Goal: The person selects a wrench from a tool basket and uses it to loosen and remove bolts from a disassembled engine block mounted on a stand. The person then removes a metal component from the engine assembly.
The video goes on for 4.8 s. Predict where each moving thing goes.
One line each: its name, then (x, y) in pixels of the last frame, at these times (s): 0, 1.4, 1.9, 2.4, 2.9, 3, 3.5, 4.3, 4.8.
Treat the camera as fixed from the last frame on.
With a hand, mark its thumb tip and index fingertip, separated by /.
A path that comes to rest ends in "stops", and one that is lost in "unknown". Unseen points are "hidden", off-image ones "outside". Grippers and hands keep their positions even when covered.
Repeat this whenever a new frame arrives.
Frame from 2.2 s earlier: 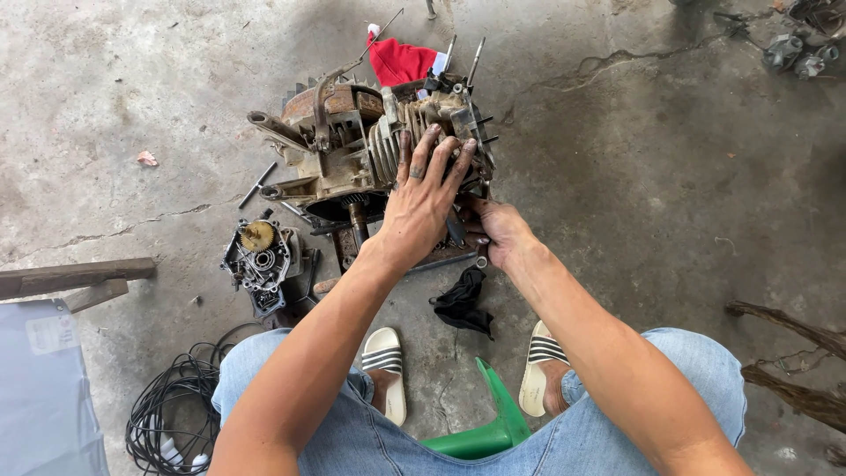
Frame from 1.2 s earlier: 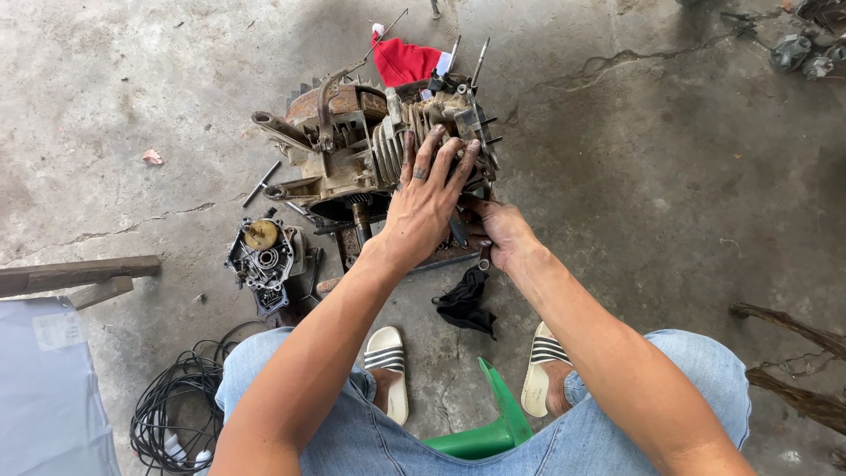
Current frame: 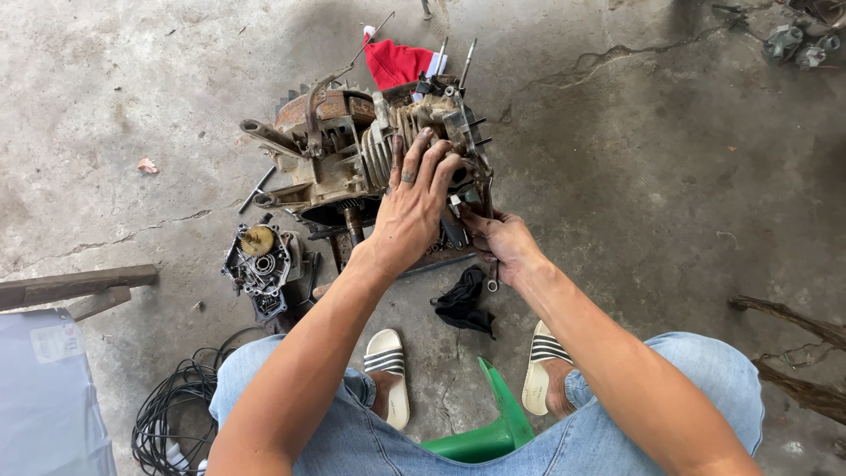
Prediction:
metal ring wrench: (492, 243) (494, 153) (449, 128) (450, 200) (450, 214) (468, 199) (500, 141) (514, 157) (526, 132)
small metal bolt: hidden (369, 161) (352, 184) hidden hidden hidden hidden hidden hidden
left hand: (417, 200)/(455, 151) (378, 161)/(372, 151) (354, 191)/(343, 177) (410, 251)/(410, 241) (411, 256)/(412, 249) (417, 255)/(410, 242) (442, 192)/(424, 193) (438, 200)/(431, 201) (442, 227)/(442, 229)
right hand: (463, 212)/(473, 221) (470, 166)/(463, 175) (437, 141)/(423, 164) (435, 198)/(428, 211) (432, 209)/(430, 212) (452, 193)/(448, 201) (469, 142)/(480, 140) (489, 152)/(493, 150) (498, 122)/(502, 121)

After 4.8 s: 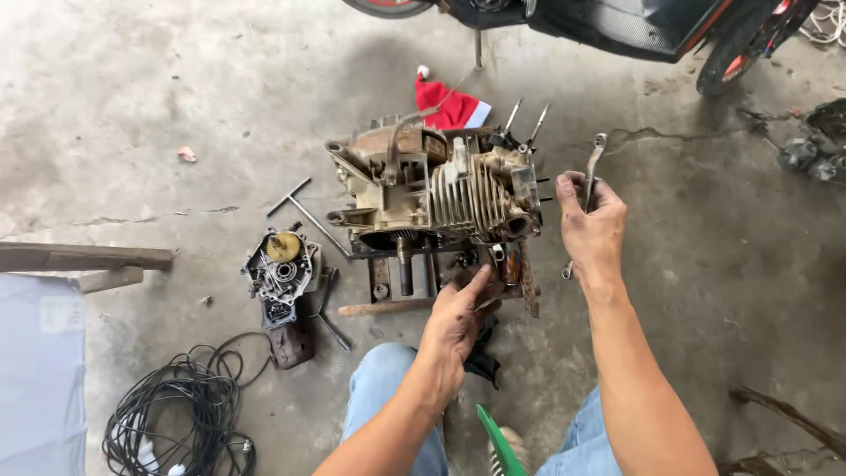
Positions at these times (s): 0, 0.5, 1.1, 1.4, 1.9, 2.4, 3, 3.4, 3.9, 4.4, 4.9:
metal ring wrench: (587, 196) (588, 187) (579, 165) (586, 186) (595, 183) (571, 134) (581, 62) (604, 97) (630, 143) (627, 144) (520, 68)
left hand: (486, 267)/(479, 268) (509, 252)/(499, 255) (516, 255)/(499, 252) (524, 264)/(501, 257) (516, 277)/(480, 272) (505, 264)/(501, 253) (509, 148)/(475, 153) (474, 165)/(461, 158) (473, 168)/(465, 153) (485, 175)/(463, 162) (508, 216)/(473, 169)
right hand: (562, 182)/(565, 181) (561, 176)/(566, 173) (555, 151)/(555, 154) (561, 162)/(559, 167) (573, 159)/(570, 167) (547, 127)/(547, 132) (566, 65)/(561, 79) (591, 103)/(581, 111) (618, 146)/(607, 151) (613, 147)/(604, 157) (516, 70)/(509, 71)

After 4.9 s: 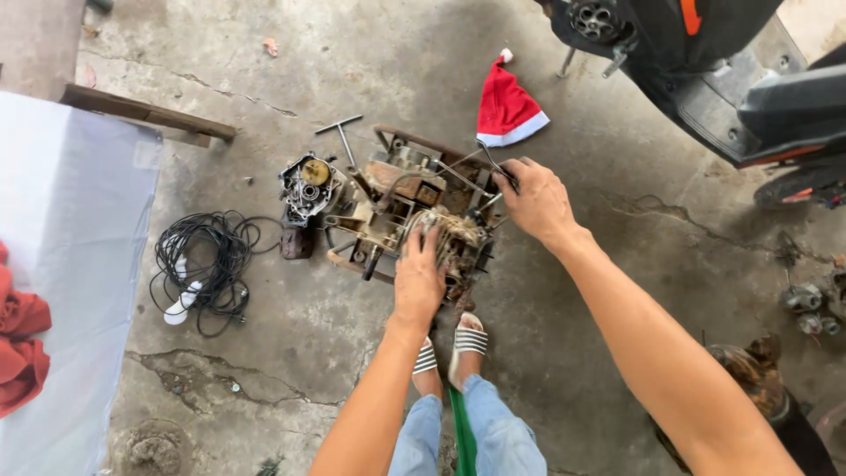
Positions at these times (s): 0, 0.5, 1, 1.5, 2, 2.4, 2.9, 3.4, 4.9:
metal ring wrench: (506, 176) (489, 202) (495, 199) (480, 201) (470, 181) (469, 178) (471, 180) (498, 191) (518, 201)
left hand: (447, 271)/(439, 229) (448, 269)/(446, 226) (449, 268)/(446, 226) (450, 268)/(452, 236) (446, 259)/(445, 231) (447, 257)/(448, 227) (446, 268)/(443, 242) (448, 267)/(440, 245) (425, 268)/(436, 253)
right hand: (500, 179)/(500, 171) (479, 205)/(484, 198) (483, 199)/(486, 192) (468, 202)/(473, 194) (467, 186)/(475, 184) (468, 183)/(476, 180) (466, 187)/(475, 190) (484, 196)/(486, 194) (514, 209)/(512, 194)

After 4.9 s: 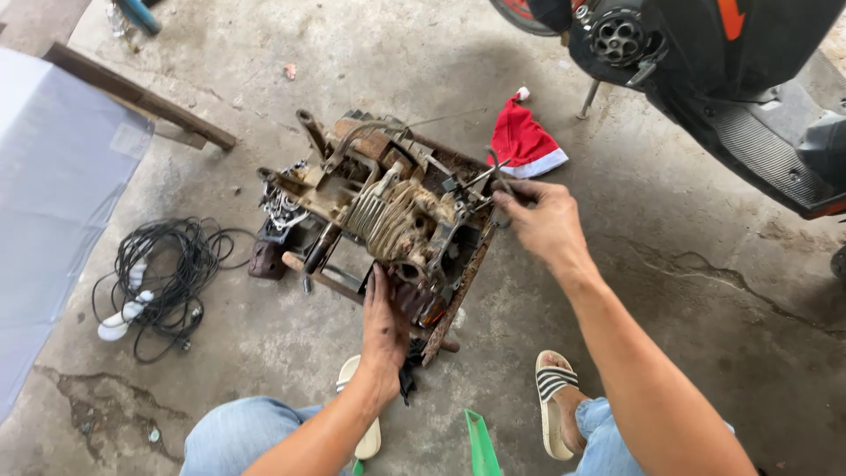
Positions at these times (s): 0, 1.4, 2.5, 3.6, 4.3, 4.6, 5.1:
metal ring wrench: (509, 192) (534, 205) (524, 228) (519, 208) (482, 207) (468, 211) (471, 242)
left hand: (377, 272)/(398, 259) (329, 277)/(314, 273) (308, 241)/(296, 233) (362, 291)/(383, 286) (467, 285)/(461, 240) (441, 265)/(447, 224) (451, 275)/(459, 207)
right hand: (502, 199)/(502, 185) (504, 202)/(518, 201) (509, 229)/(522, 230) (502, 204)/(503, 194) (476, 213)/(474, 215) (472, 218)/(467, 218) (455, 247)/(446, 245)

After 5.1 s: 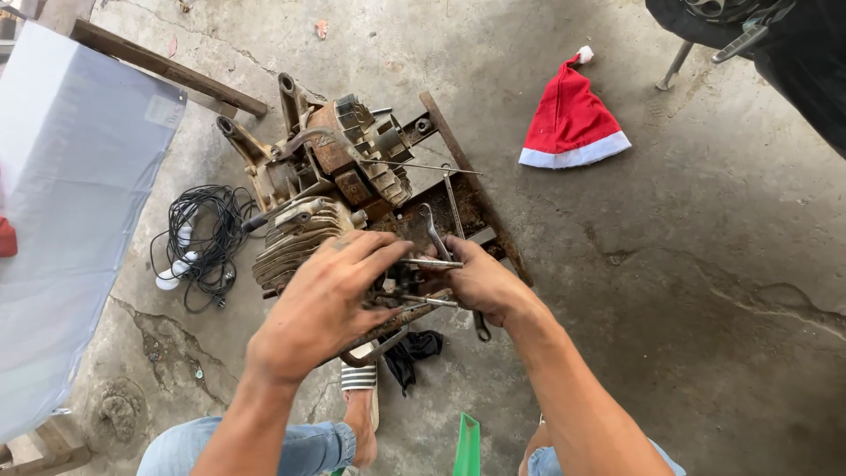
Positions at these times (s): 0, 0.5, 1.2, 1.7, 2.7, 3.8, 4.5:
metal ring wrench: (449, 264) (501, 230) (506, 233) (504, 231) (492, 272) (563, 212) (460, 212)
small black engine component: (397, 280) (433, 281) (444, 276) (441, 275) (447, 269) (531, 215) (438, 206)
left hand: (391, 319)/(407, 241) (434, 314)/(458, 241) (435, 305)/(455, 222) (442, 312)/(456, 250) (447, 324)/(459, 236) (422, 289)/(430, 226) (381, 261)/(383, 235)
right hand: (427, 269)/(421, 264) (489, 246)/(490, 248) (497, 244)/(494, 242) (498, 238)/(494, 240) (456, 264)/(468, 262) (531, 184)/(543, 196) (440, 222)/(454, 202)

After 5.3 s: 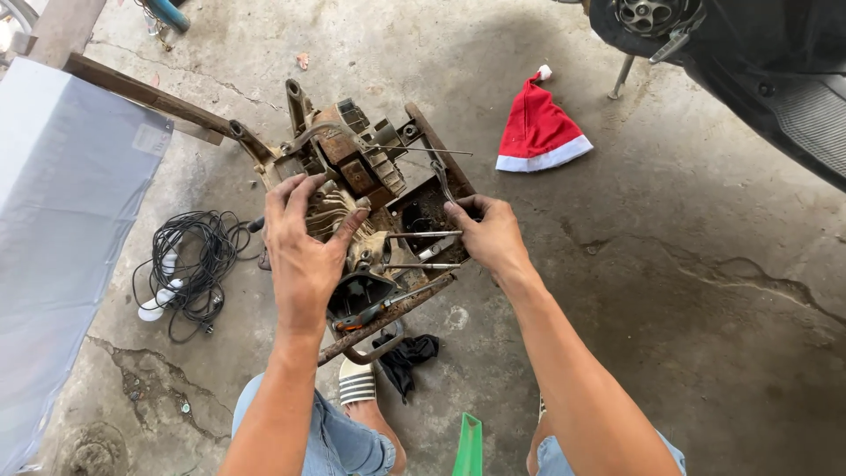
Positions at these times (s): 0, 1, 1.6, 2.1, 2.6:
metal ring wrench: (452, 201) (428, 190) (428, 193) (427, 215) (460, 230)
left hand: (372, 206)/(324, 177) (335, 376)/(339, 372) (374, 359)/(366, 358) (339, 345)/(300, 318) (305, 290)/(306, 280)
right hand: (450, 209)/(451, 211) (427, 184)/(422, 202) (431, 187)/(426, 208) (418, 227)/(422, 231) (431, 204)/(431, 223)

